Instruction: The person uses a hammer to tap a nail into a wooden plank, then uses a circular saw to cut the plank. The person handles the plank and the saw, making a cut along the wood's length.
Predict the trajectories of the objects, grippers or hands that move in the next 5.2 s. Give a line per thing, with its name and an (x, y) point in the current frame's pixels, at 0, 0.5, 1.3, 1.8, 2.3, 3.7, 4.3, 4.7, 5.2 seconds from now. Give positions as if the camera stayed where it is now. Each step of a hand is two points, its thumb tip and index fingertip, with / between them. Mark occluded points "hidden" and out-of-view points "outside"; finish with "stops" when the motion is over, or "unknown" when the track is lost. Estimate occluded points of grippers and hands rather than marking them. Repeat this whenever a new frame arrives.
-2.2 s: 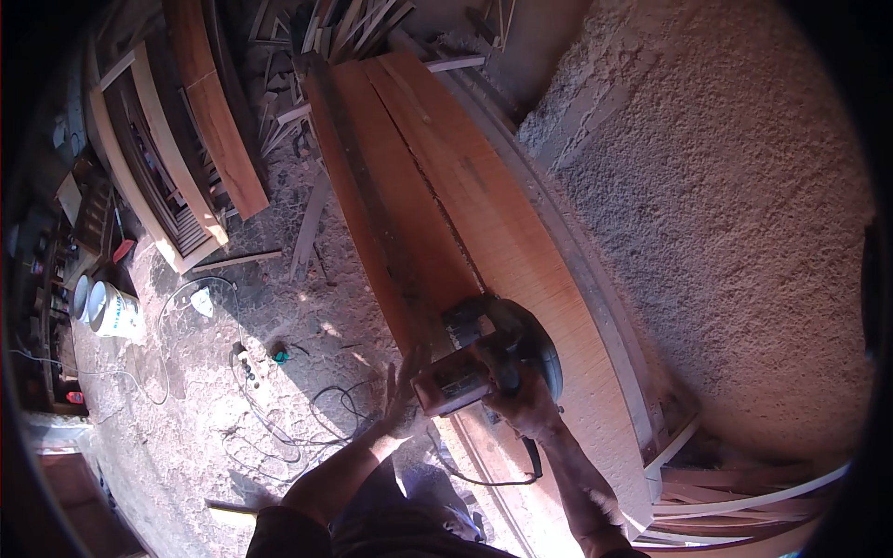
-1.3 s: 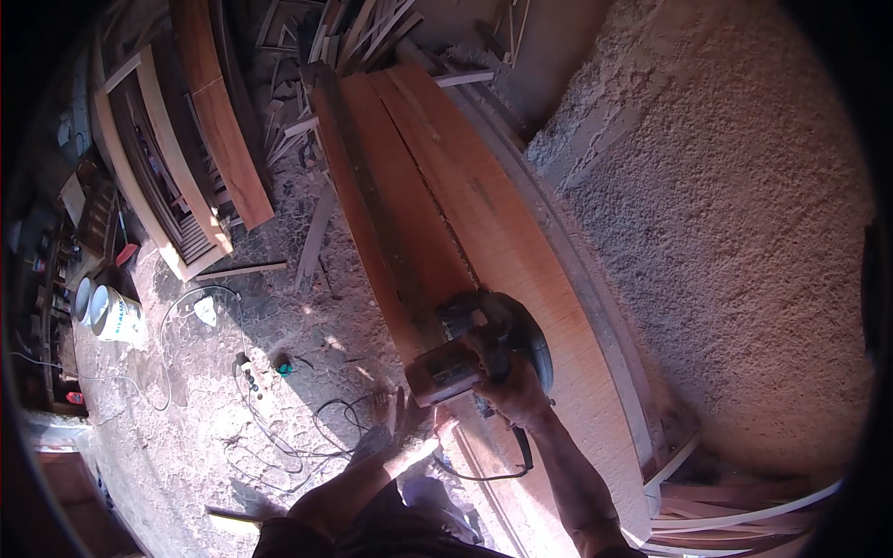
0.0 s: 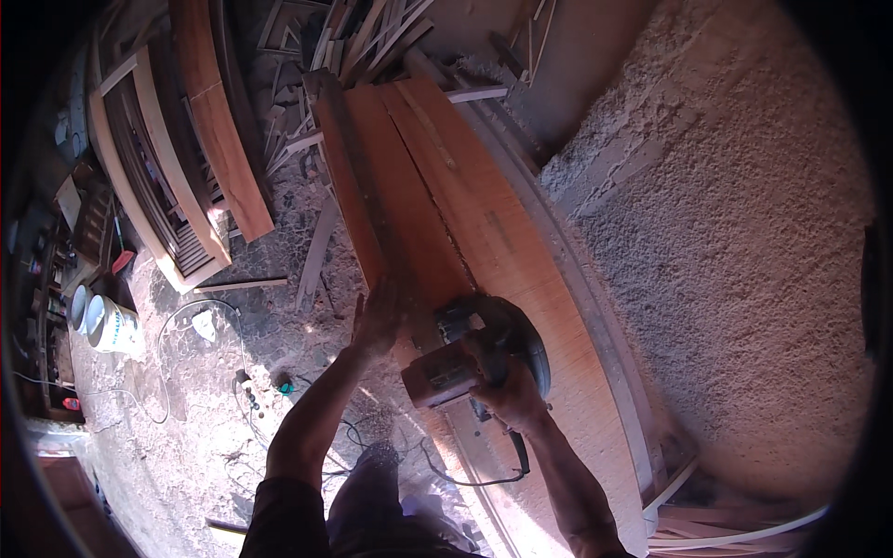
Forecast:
circular saw: (479, 353) (469, 332) (456, 306) (445, 282) (437, 267) (418, 221) (411, 206) (409, 201) (403, 189)
left hand: (404, 316)/(395, 287) (408, 327)/(405, 300) (408, 325)/(397, 292) (411, 321)/(405, 295) (405, 311)/(399, 291) (410, 334)/(396, 295) (382, 301)/(373, 267) (387, 255)/(376, 215) (385, 240)/(377, 215)
right hand: (475, 389)/(481, 367) (462, 370)/(470, 348) (453, 338)/(455, 314) (436, 304)/(440, 282) (428, 286)/(432, 267) (406, 239)/(413, 225) (401, 224)/(408, 211) (401, 223)/(408, 208) (393, 208)/(401, 194)

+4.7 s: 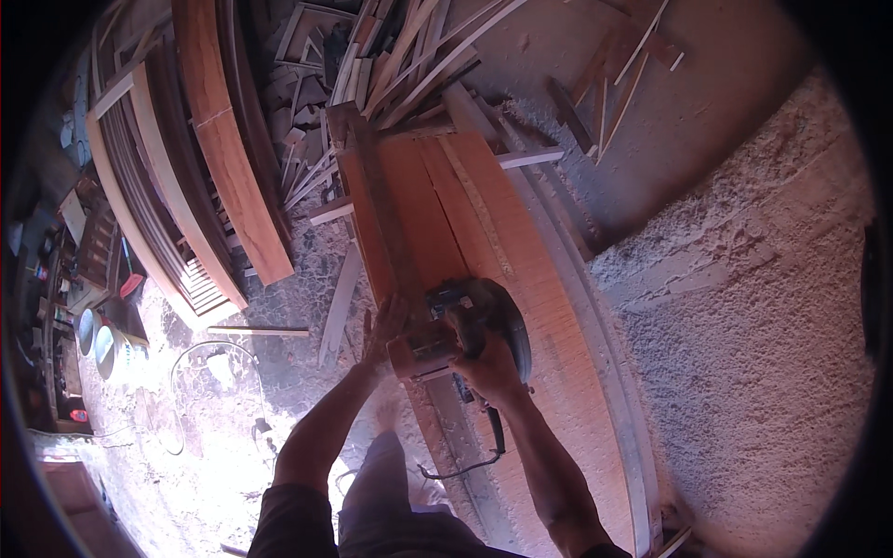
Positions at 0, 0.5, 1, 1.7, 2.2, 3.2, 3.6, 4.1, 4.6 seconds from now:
circular saw: (463, 331) (456, 311) (449, 291) (439, 265) (433, 250) (428, 233) (422, 220) (418, 208) (413, 195)
left hand: (429, 362)/(417, 314) (429, 350)/(418, 315) (414, 342)/(414, 319) (414, 344)/(415, 312) (417, 346)/(408, 311) (403, 310)/(403, 293) (400, 279)/(401, 264) (403, 277)/(397, 248) (404, 279)/(395, 251)
right hand: (455, 360)/(461, 335) (446, 339)/(453, 313) (440, 316)/(447, 294) (428, 286)/(437, 268) (422, 269)/(431, 254) (418, 254)/(426, 238) (411, 237)/(418, 225) (408, 224)/(416, 211) (406, 212)/(412, 198)

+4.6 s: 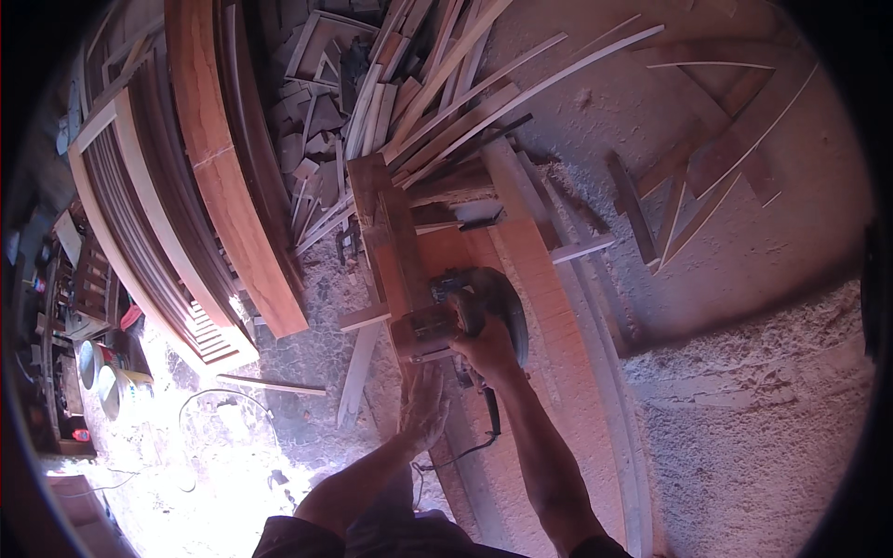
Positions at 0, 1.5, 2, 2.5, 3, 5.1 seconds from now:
circular saw: (463, 317) (444, 267) (440, 252) (435, 239) (431, 230) (583, 553)
left hand: (448, 399)/(437, 367) (439, 406)/(440, 375) (429, 400)/(439, 374) (433, 385)/(427, 373) (417, 404)/(427, 364) (486, 400)/(498, 391)
right hand: (456, 338)/(461, 318) (436, 287)/(441, 274) (430, 269)/(436, 257) (427, 252)/(432, 244) (421, 239)/(426, 230) outside

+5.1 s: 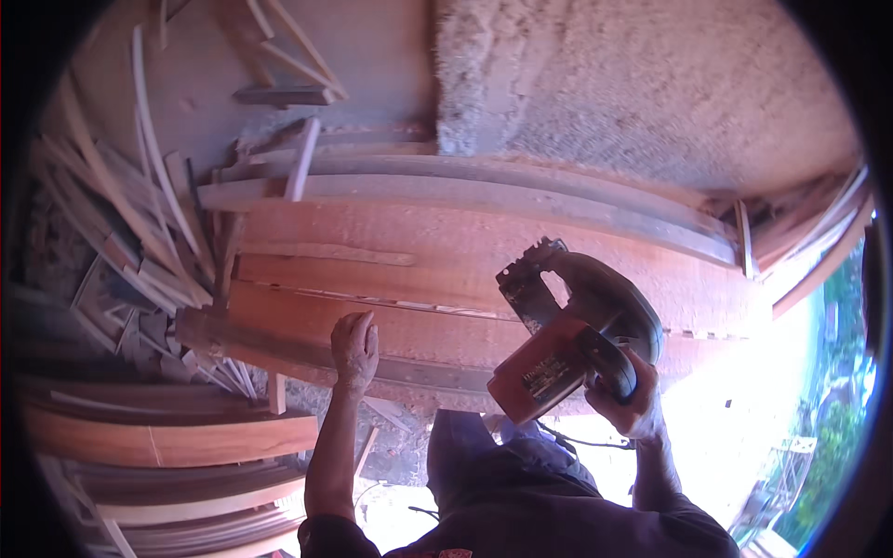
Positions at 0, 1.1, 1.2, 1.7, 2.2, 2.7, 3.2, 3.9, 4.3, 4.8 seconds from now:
circular saw: (579, 335) (703, 410) (699, 408) (680, 393) (653, 373) (636, 296) (603, 267) (596, 281) (595, 281) (609, 286)
left hand: (377, 327)/(373, 313) (519, 319)/(506, 319) (525, 318)/(510, 318) (530, 322)/(516, 323) (513, 322)/(492, 322) (576, 356)/(569, 307) (567, 306)/(563, 275) (569, 257)/(554, 235) (559, 251)/(548, 234) (561, 249)/(549, 232)
right hand: (598, 396)/(602, 361) (691, 457)/(704, 434) (688, 456)/(700, 433) (675, 444)/(687, 419) (658, 424)/(669, 395) (617, 344)/(630, 311) (574, 321)/(579, 289) (543, 339)/(542, 319) (636, 368)/(604, 376) (631, 347)/(613, 359)

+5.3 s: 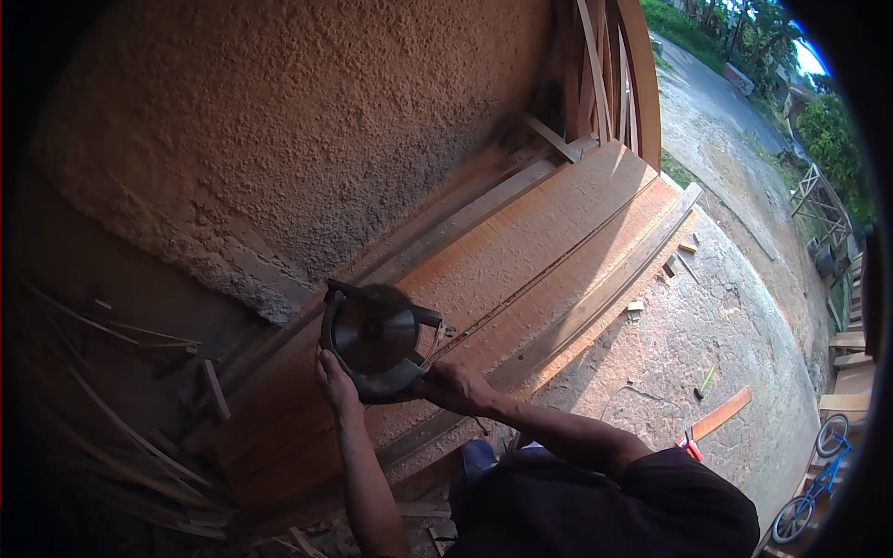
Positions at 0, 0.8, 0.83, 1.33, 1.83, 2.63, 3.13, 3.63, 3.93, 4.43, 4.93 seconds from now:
left hand: (321, 351)/(325, 343) (322, 353)/(322, 348) (322, 354)/(322, 349) (338, 377)/(330, 372) (335, 375)/(329, 371) (333, 375)/(327, 372) (333, 380)/(328, 378) (334, 384)/(328, 381) stops
right hand: (416, 388)/(425, 378) (425, 391)/(435, 377) (426, 391)/(436, 378) (467, 380)/(451, 374) (478, 360)/(458, 366) (456, 339)/(442, 347) (451, 343)/(436, 353) (443, 353)/(428, 364) (439, 359)/(425, 365) (437, 361)/(431, 362) (436, 362)/(434, 361)

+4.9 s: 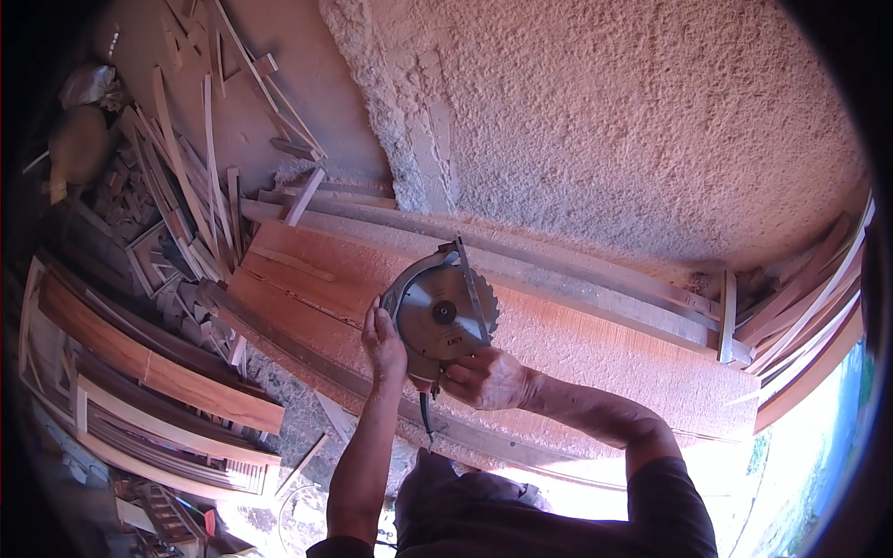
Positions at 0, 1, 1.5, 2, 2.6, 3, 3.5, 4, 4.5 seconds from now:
circular saw: (441, 314) (449, 314) (452, 316) (442, 316) (439, 307) (448, 306) (552, 365) (686, 444) (755, 463)
left hand: (378, 309)/(379, 298) (391, 304)/(391, 291) (391, 307)/(396, 289) (384, 306)/(386, 288) (386, 294)/(396, 285) (411, 284)/(425, 273) (517, 348)/(534, 294) (495, 464)/(491, 445) (655, 544)/(656, 523)
right hand: (459, 384)/(459, 383) (439, 394)/(441, 403) (436, 394)/(455, 398) (450, 384)/(428, 391) (366, 385)/(378, 356) (403, 350)/(405, 320) (491, 394)/(518, 352) (667, 485)/(681, 442) (767, 477)/(763, 474)

